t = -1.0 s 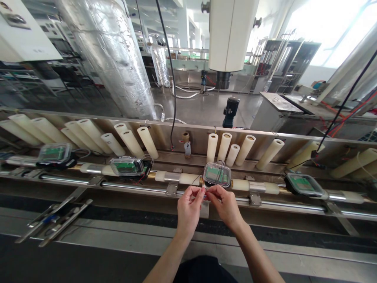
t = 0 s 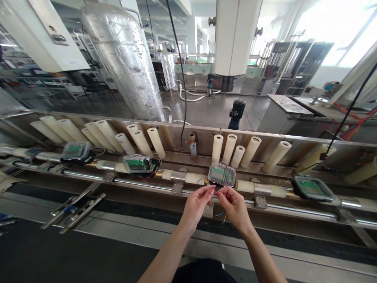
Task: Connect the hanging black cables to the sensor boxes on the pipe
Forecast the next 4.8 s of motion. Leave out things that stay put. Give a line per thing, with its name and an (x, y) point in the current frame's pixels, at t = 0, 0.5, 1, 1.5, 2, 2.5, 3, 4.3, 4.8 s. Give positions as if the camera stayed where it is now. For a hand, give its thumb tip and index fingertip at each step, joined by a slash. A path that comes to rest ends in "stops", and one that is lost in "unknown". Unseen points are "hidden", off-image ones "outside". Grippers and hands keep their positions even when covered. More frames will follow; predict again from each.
black hanging cable with connector: (183, 79) (183, 79) (181, 74) (182, 78) (200, 96) (195, 102) stops
sensor box lead with colored wire ends: (217, 194) (216, 194) (221, 193) (223, 192) (225, 189) stops
left hand: (213, 190)/(215, 188) (214, 190)/(212, 193) (183, 163)/(183, 152) (193, 166)/(192, 163) (213, 187)/(216, 182) (210, 191)/(210, 186) (217, 182)/(212, 181) (219, 186)/(216, 183) (219, 188)/(217, 184)
right hand: (218, 193)/(219, 198) (216, 198)/(217, 203) (219, 196)/(220, 202) (222, 194)/(222, 201) (225, 189)/(224, 195) stops

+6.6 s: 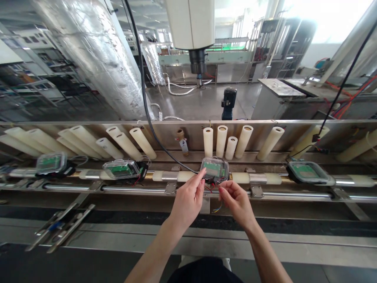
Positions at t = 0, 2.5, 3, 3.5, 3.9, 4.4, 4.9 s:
black hanging cable with connector: (144, 98) hidden hidden (181, 64) stops
sensor box lead with colored wire ends: (219, 189) hidden hidden hidden hidden (250, 190) (248, 186)
white cable with black connector: hidden (273, 119) (272, 82) (297, 145) (281, 145) (286, 159) (267, 151)
left hand: (204, 182)/(207, 170) (274, 110)/(274, 112) (277, 88)/(279, 91) (291, 137)/(293, 141) (281, 175)/(277, 179) (253, 201)/(267, 188) (242, 181)/(238, 170)

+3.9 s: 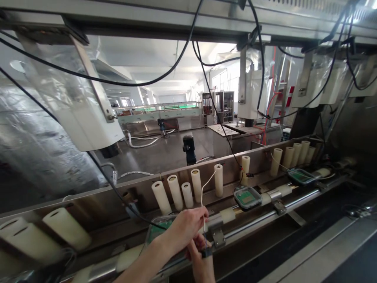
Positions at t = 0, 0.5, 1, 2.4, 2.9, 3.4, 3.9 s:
sensor box lead with colored wire ends: hidden (188, 248) (183, 244) (184, 237) stops
white cable with black connector: (203, 189) (199, 203) (195, 198) (197, 193) stops
left hand: (206, 218)/(206, 224) (174, 264)/(188, 241) (175, 242)/(173, 229) (175, 235)/(171, 235) (176, 238)/(172, 235) (175, 237)/(174, 234) (178, 239)/(179, 234)
right hand: (188, 237)/(187, 247) (187, 245)/(186, 251) (187, 241)/(184, 245) stops

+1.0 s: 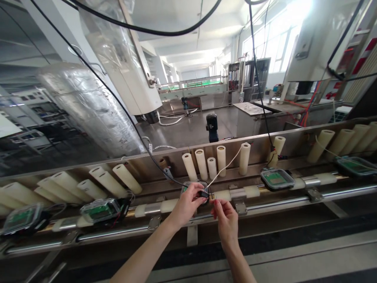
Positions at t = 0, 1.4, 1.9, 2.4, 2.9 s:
left hand: (206, 199)/(204, 190) (206, 194)/(203, 193) (208, 197)/(204, 194) (206, 196)/(205, 194) (209, 198)/(210, 195)

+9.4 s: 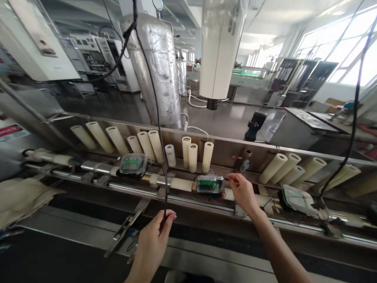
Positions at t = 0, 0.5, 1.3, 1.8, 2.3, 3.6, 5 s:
black hanging cable with connector: (158, 118) (161, 122) (174, 122) (172, 120) (170, 117) (162, 125) (162, 125)
sensor box lead with colored wire ends: (227, 179) (220, 171) (189, 167) (200, 162) (175, 213) stops
left hand: (173, 216)/(174, 216) (167, 227)/(171, 228) (163, 228)/(169, 230) (166, 226)/(170, 230) (167, 224)/(170, 220) (164, 222)/(165, 227) (166, 219)/(167, 222)
right hand: (232, 181)/(227, 178) (224, 171)/(222, 171) (190, 168)/(196, 170) (199, 157)/(199, 157) (174, 217)/(170, 218) (167, 224)/(170, 223) (166, 235)/(172, 228)

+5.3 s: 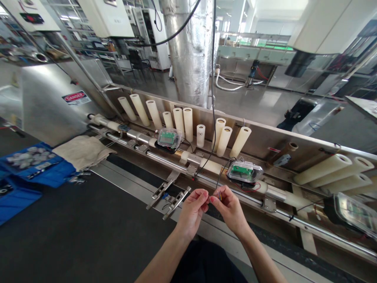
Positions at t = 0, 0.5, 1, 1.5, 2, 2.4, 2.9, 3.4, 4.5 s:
black hanging cable with connector: (213, 94) (213, 94) (213, 94) (213, 94) (212, 99) (221, 103) (214, 105) (194, 104) (206, 102)
sensor box lead with colored wire ends: (216, 191) (221, 193) (220, 193) (223, 192) (224, 194) (226, 190) (224, 190) (225, 190) (224, 193)
left hand: (207, 194)/(206, 195) (209, 193)/(209, 195) (210, 194)/(210, 193) (198, 192)/(199, 190) (205, 178)/(203, 172) (204, 187)/(206, 184) (207, 190)/(204, 186) (209, 189)/(205, 188) (209, 192)/(206, 190)
right hand: (212, 198)/(216, 200) (212, 198)/(213, 202) (213, 195)/(213, 200) (216, 195)/(215, 200) (220, 197)/(219, 202) (223, 195)/(222, 201) (218, 195)/(218, 202) (218, 194)/(218, 200) (217, 199)/(214, 200)

